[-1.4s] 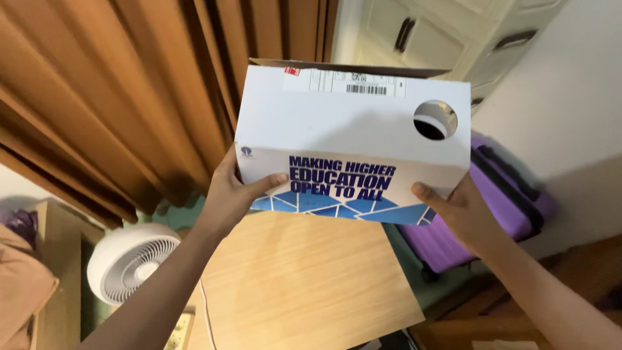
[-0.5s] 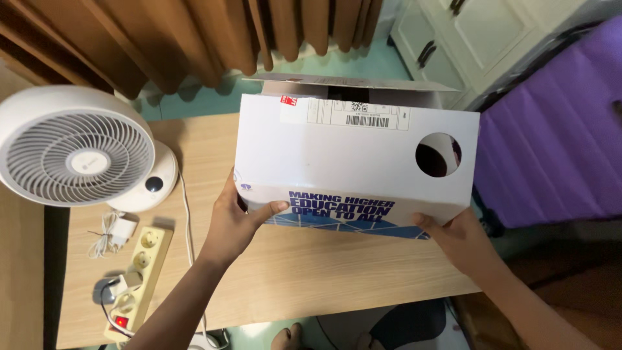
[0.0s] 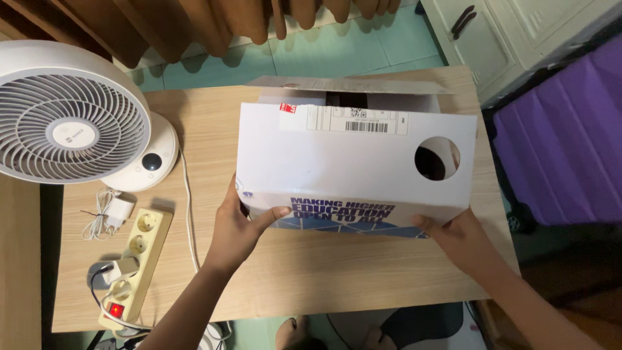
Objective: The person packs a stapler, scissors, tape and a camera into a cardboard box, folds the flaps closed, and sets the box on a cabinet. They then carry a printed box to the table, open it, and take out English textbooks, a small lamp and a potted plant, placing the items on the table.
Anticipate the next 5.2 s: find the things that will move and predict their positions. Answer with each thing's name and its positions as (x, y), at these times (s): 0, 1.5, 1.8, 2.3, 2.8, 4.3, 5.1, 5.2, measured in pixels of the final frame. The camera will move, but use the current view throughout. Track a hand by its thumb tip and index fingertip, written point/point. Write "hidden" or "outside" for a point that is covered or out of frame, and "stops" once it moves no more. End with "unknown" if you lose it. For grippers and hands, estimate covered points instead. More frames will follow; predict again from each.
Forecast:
printed cardboard box: (354, 160) (328, 164) (325, 171) (326, 204) (318, 196) (325, 214) (322, 177) (321, 173)
left hand: (286, 210)/(258, 167) (276, 224)/(246, 186) (269, 234)/(237, 190) (230, 297)/(247, 266) (287, 266)/(266, 255) (287, 226)/(269, 210) (294, 187)/(240, 161) (300, 185)/(246, 152)
right hand: (415, 217)/(429, 190) (387, 223)/(399, 188) (393, 236)/(407, 190) (439, 277)/(406, 273) (386, 303)/(382, 271) (363, 205)/(372, 182) (359, 120)/(370, 75) (358, 112)/(368, 69)

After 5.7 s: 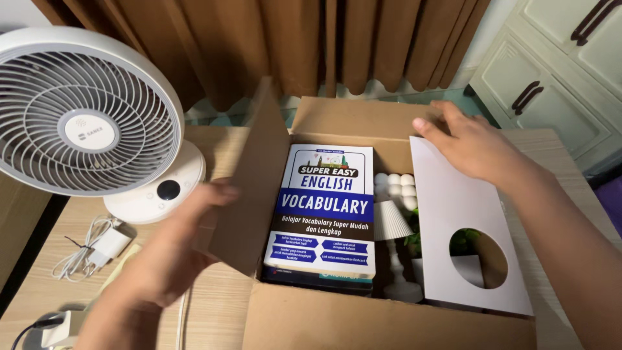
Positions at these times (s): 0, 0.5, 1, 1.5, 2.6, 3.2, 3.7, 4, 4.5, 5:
Vocabulary book with dark book: (324, 212) (324, 212) (324, 212) (324, 212) (324, 210) (351, 215) (377, 217) (374, 217) (365, 213) (472, 179)
left hand: (218, 191)/(242, 196) (215, 238)/(210, 244) (216, 214)/(219, 203) (287, 206)/(250, 201) (333, 220)/(302, 185) (326, 220)/(314, 201) (326, 213)/(304, 199) (327, 215)/(292, 200) (338, 200)/(315, 183) (398, 153)/(402, 154)
right hand: (418, 124)/(442, 106) (403, 152)/(423, 109) (565, 143)/(559, 132) (490, 197)/(494, 199) (350, 190)/(378, 173) (375, 200)/(386, 189) (402, 203)/(419, 190) (391, 210)/(412, 190) (383, 211)/(399, 187) (495, 173)/(476, 170)

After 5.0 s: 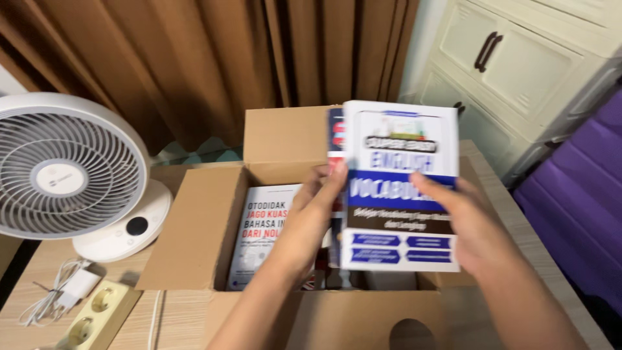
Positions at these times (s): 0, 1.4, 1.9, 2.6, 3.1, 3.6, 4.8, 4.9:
printed cardboard box: (321, 238) (303, 227) stops
Vocabulary book with dark book: (397, 187) (492, 227) (470, 225) (472, 228) (439, 238) stops
white Otodidak Bahasa Inggris book: (264, 233) (264, 233) (264, 233) (264, 233) (264, 233) (267, 243) (394, 187) (447, 176)
left hand: (336, 171)/(344, 172) (420, 249)/(402, 228) (423, 253)/(403, 221) (423, 244)/(410, 217) (334, 225)/(323, 205) (250, 233)/(236, 210) (360, 195)/(359, 190) (399, 209)/(389, 190)
right hand: (417, 180)/(407, 179) (508, 219)/(506, 223) (482, 216)/(487, 221) (475, 201)/(494, 190) (356, 183)/(368, 163) (285, 211)/(308, 188) (429, 173)/(422, 162) (483, 169)/(479, 161)

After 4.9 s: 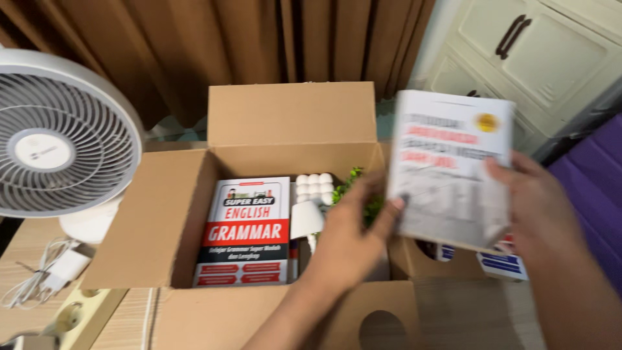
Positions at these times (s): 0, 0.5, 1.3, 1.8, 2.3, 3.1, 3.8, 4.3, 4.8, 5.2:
white Otodidak Bahasa Inggris book: (451, 169) (498, 224) (476, 215) stops
red English Grammar book: (245, 231) (245, 231) (245, 231) (245, 231) (253, 235) (252, 209) (329, 165) (498, 211) (514, 226) (467, 209)
English 16 Tenses book: hidden hidden hidden hidden hidden hidden (259, 138) (387, 208) (398, 228) (459, 213)
left hand: (396, 203)/(386, 182) (428, 260)/(413, 232) (435, 251)/(433, 235) (252, 220)/(236, 199) (242, 217)/(224, 197) (230, 190)/(197, 171) (309, 150)/(290, 136) (368, 173)/(369, 180) (368, 192)/(365, 199) (421, 182)/(421, 187)
right hand: (490, 163)/(486, 154) (529, 217)/(534, 215) (443, 168)/(459, 145) (282, 202)/(299, 175) (281, 204)/(307, 177) (299, 169)/(296, 161) (389, 118)/(381, 98) (516, 181)/(507, 167) (521, 203)/(532, 207) (518, 182)/(532, 179)

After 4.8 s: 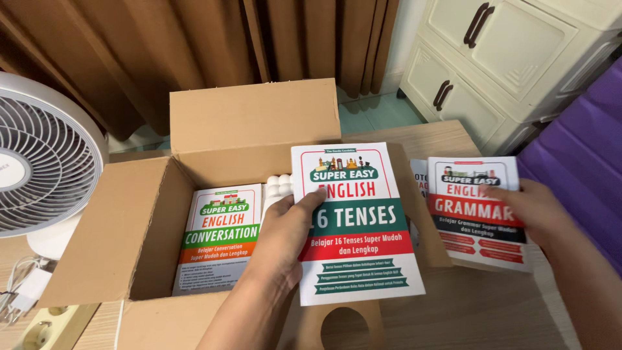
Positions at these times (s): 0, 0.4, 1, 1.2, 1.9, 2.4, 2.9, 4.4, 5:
red English Grammar book: (476, 212) (420, 198) stops
English 16 Tenses book: (354, 222) (412, 202) (503, 198) (493, 211) (464, 209) (423, 225) stops
English Conversation book: (220, 239) (220, 239) (220, 239) (220, 239) (220, 239) (220, 239) (220, 239) (193, 162) (464, 163)
left hand: (321, 189)/(322, 196) (372, 176)/(377, 180) (413, 254)/(398, 237) (406, 257)/(388, 242) (408, 251)/(393, 236) (295, 217)/(294, 201) (239, 232)/(214, 224) (162, 163)/(145, 143) (390, 232)/(375, 204)
right hand: (485, 188)/(497, 192) (473, 169)/(489, 165) (535, 182)/(544, 188) (518, 197)/(531, 203) (480, 188)/(514, 181) (331, 171)/(343, 135) (253, 225)/(253, 187) (272, 140)/(266, 133) (515, 152)/(499, 157)

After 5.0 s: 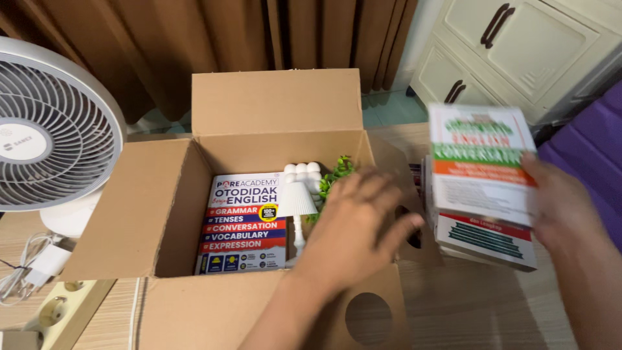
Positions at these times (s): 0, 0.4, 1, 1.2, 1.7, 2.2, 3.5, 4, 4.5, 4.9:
English Conversation book: (481, 163) (498, 208) (482, 206) (463, 200) stops
small white lamp: (296, 212) (296, 212) (296, 212) (296, 212) (296, 212) (295, 222) (436, 105) (415, 128) (384, 133) (384, 133)
left hand: (417, 224)/(401, 196) (425, 252)/(399, 229) (421, 251)/(402, 216) (380, 224)/(372, 204) (253, 209)/(242, 182) (245, 195)/(248, 178) (405, 206)/(390, 179) (401, 203)/(386, 184) (404, 199)/(385, 182) (397, 218)/(398, 201)
right hand: (529, 155)/(512, 160) (524, 208)/(532, 220) (484, 185)/(530, 158) (453, 158)/(486, 139) (294, 213)/(289, 183) (296, 224)/(286, 188) (445, 100)/(467, 91) (416, 134)/(444, 116) (380, 105)/(393, 75) (299, 199)/(288, 173)

